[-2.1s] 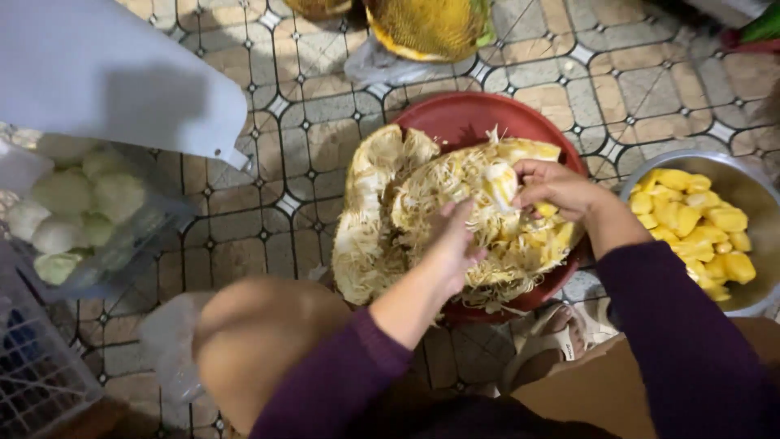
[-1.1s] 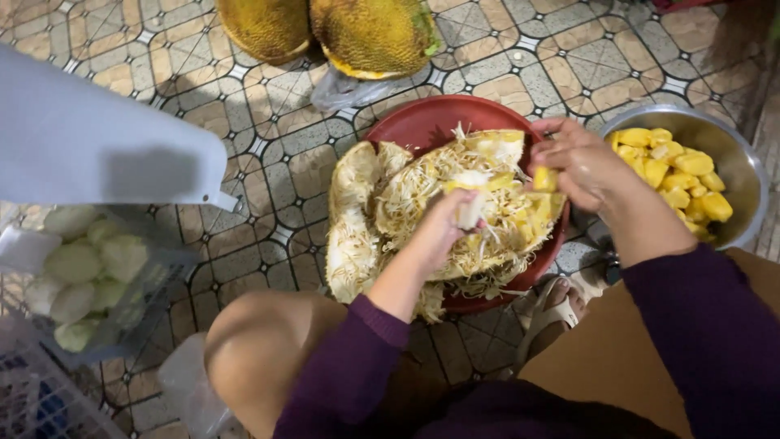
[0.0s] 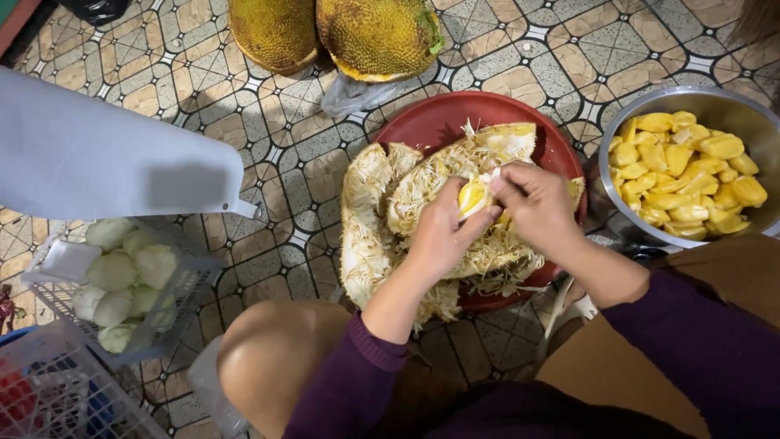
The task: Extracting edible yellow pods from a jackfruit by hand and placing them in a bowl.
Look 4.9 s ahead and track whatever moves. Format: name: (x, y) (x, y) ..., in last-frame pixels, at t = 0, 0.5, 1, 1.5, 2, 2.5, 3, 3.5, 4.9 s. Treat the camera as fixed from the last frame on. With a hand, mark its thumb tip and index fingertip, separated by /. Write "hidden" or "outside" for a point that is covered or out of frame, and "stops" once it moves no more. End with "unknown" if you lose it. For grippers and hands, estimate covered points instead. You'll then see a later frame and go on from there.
yellow jackfruit pod: (474, 196) (471, 222) (483, 224) (458, 181) (476, 190) (495, 210) (485, 212) (469, 197) (468, 203)
left hand: (497, 215)/(477, 196) (486, 252)/(477, 230) (487, 247)/(495, 221) (479, 202)/(450, 160) (480, 199)/(463, 171) (493, 214)/(494, 182) (483, 189)/(505, 174) (455, 181)/(467, 176) (479, 193)/(479, 178)
right hand: (492, 179)/(497, 202) (479, 201)/(479, 209) (558, 122)/(548, 127) (483, 176)/(482, 176) (511, 166)/(496, 175) (532, 134)/(519, 145) (566, 120)/(547, 135) (474, 178)/(471, 180) (519, 143)/(511, 155)

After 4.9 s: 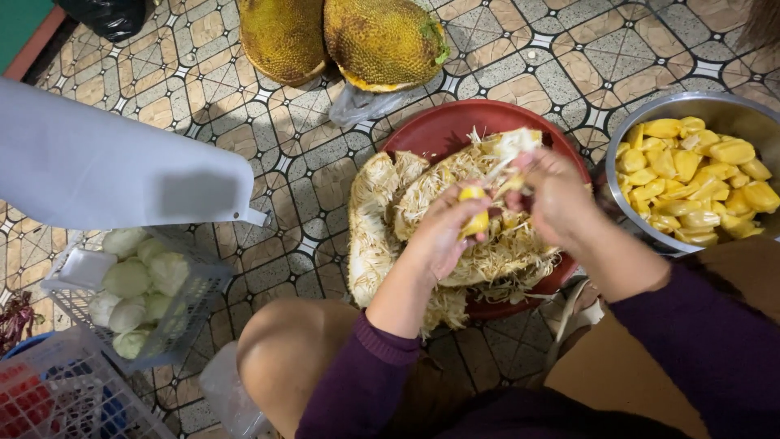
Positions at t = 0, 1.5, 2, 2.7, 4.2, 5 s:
yellow jackfruit pod: (474, 211) (472, 226) (453, 216) hidden (463, 221) (457, 216)
left hand: (485, 201)/(485, 186) (483, 196)/(474, 185) (446, 184)/(439, 189) (453, 181)/(457, 174) (441, 188)/(456, 188) (443, 201)/(453, 183)
right hand: (524, 151)/(516, 163) (493, 207)/(484, 205) (495, 200)/(492, 175) (608, 176)/(616, 162) (493, 227)/(482, 225) (474, 222)/(467, 205)

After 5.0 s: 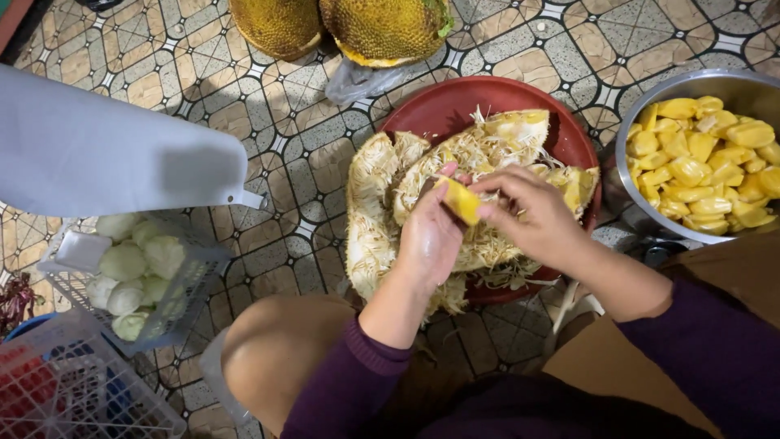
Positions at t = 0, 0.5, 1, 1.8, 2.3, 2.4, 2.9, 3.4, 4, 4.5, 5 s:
yellow jackfruit pod: (461, 200) (478, 198) hidden hidden hidden hidden hidden hidden hidden hidden hidden
yellow jackfruit pod: hidden hidden hidden hidden (457, 121) (472, 125) (494, 183) (472, 181) (466, 176) (487, 185) (480, 193)
left hand: (447, 184)/(458, 165) (443, 179)/(448, 181) (427, 211)/(425, 185) (454, 217)/(434, 195) (439, 165)/(407, 139) (428, 147)/(411, 147) (515, 180)/(500, 159) (451, 153)/(475, 167) (462, 174)/(466, 166) (476, 173)/(488, 179) (458, 169)/(493, 182)
right hand: (479, 206)/(471, 188) (481, 211)/(480, 185) (657, 171)/(683, 144) (435, 167)/(441, 153) (459, 109)/(444, 99) (461, 122)/(454, 96) (513, 201)/(506, 162) (560, 158)/(526, 152) (486, 191)/(490, 188) (496, 164)/(496, 149) (504, 155)/(495, 172)

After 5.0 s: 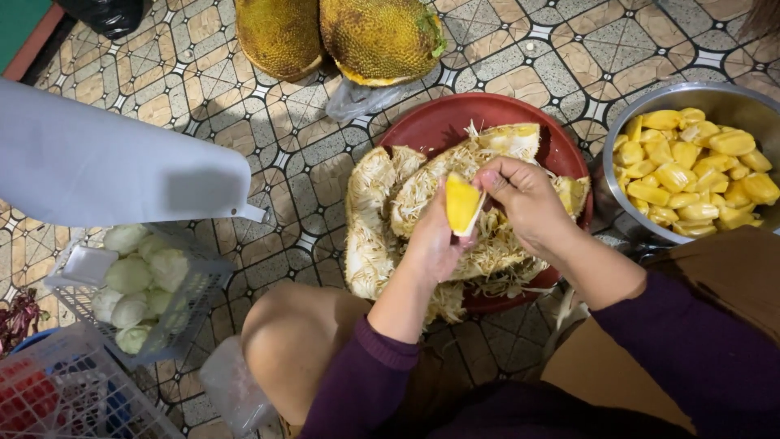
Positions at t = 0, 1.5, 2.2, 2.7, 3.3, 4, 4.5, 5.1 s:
yellow jackfruit pod: (462, 204) (464, 201) (462, 203) (437, 187) (405, 190) (447, 185) (439, 176) (500, 177)
left hand: (441, 181)/(475, 193) (472, 198)/(478, 200) (486, 206)/(479, 194) (427, 185)/(436, 182) (364, 176)/(398, 169) (452, 171)/(455, 175) (416, 163)/(432, 153) (520, 201)/(496, 181)
right hand: (483, 167)/(476, 183) (492, 189)/(478, 193) (478, 186)/(478, 198) (478, 187)/(471, 173) (471, 225)/(467, 236) (474, 172)/(474, 165) (516, 162)/(504, 162) (526, 134)/(514, 134)

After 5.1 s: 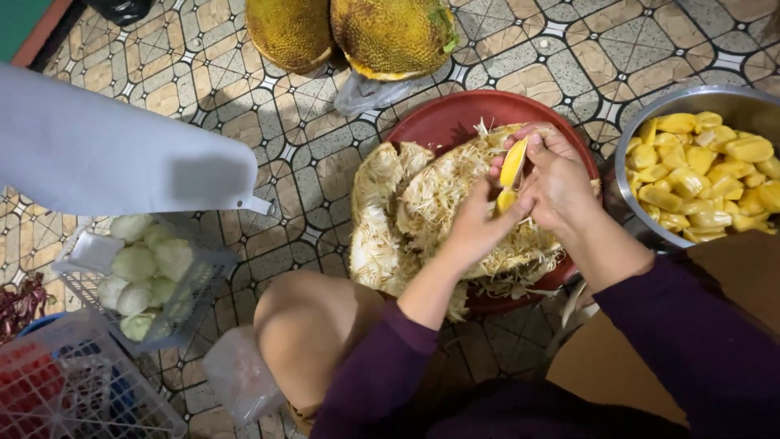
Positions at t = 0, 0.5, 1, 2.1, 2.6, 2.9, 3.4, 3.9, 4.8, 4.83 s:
yellow jackfruit pod: (509, 178) (483, 209) (478, 211) (484, 194) (480, 207) (473, 198) (416, 179) (465, 201) (412, 169) (423, 172)
left hand: (529, 203)/(505, 181) (513, 199)/(515, 210) (475, 179)/(484, 212) (493, 198)/(497, 202) (481, 193)/(496, 202) (495, 208)/(490, 196) (397, 156)/(416, 146) (481, 215)/(479, 184) (416, 163)/(411, 148) (427, 169)/(420, 153)
right hand: (537, 135)/(525, 135) (570, 108)/(553, 113) (501, 203)/(487, 185) (492, 167)/(495, 166) (492, 170)/(490, 160) (505, 193)/(490, 187) (536, 164)/(518, 164) (487, 176)/(476, 171) (504, 188)/(506, 191) (500, 182)/(501, 183)

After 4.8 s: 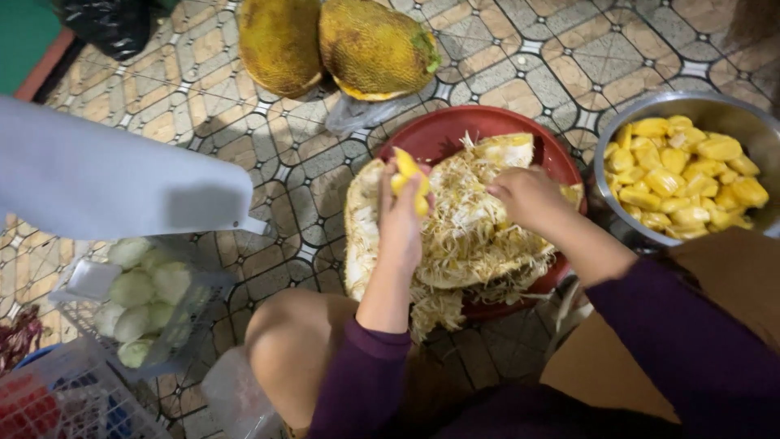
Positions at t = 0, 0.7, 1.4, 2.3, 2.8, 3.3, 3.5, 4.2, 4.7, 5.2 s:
pale yellow jackfruit pod: hidden hidden hidden (497, 154) (490, 151) (470, 185) (472, 194) (480, 186) (471, 172) (472, 195)
small yellow jackfruit pod: hidden hidden hidden (519, 180) (528, 202) hidden hidden hidden hidden hidden
left hand: (414, 177)/(407, 162) (385, 202)/(366, 175) (390, 175)/(391, 169) (409, 80)/(410, 79) (508, 151)/(491, 144) (488, 200)/(469, 175) (493, 206)/(477, 186) (493, 201)/(486, 161) (471, 165)/(477, 155) (470, 164)/(477, 200)
right hand: (487, 188)/(488, 189) (674, 146)/(700, 152) (453, 193)/(449, 176) (504, 162)/(500, 141) (513, 160)/(507, 125) (479, 186)/(472, 166) (475, 182)/(470, 177) (540, 129)/(528, 132) (487, 156)/(480, 134) (485, 180)/(479, 181)

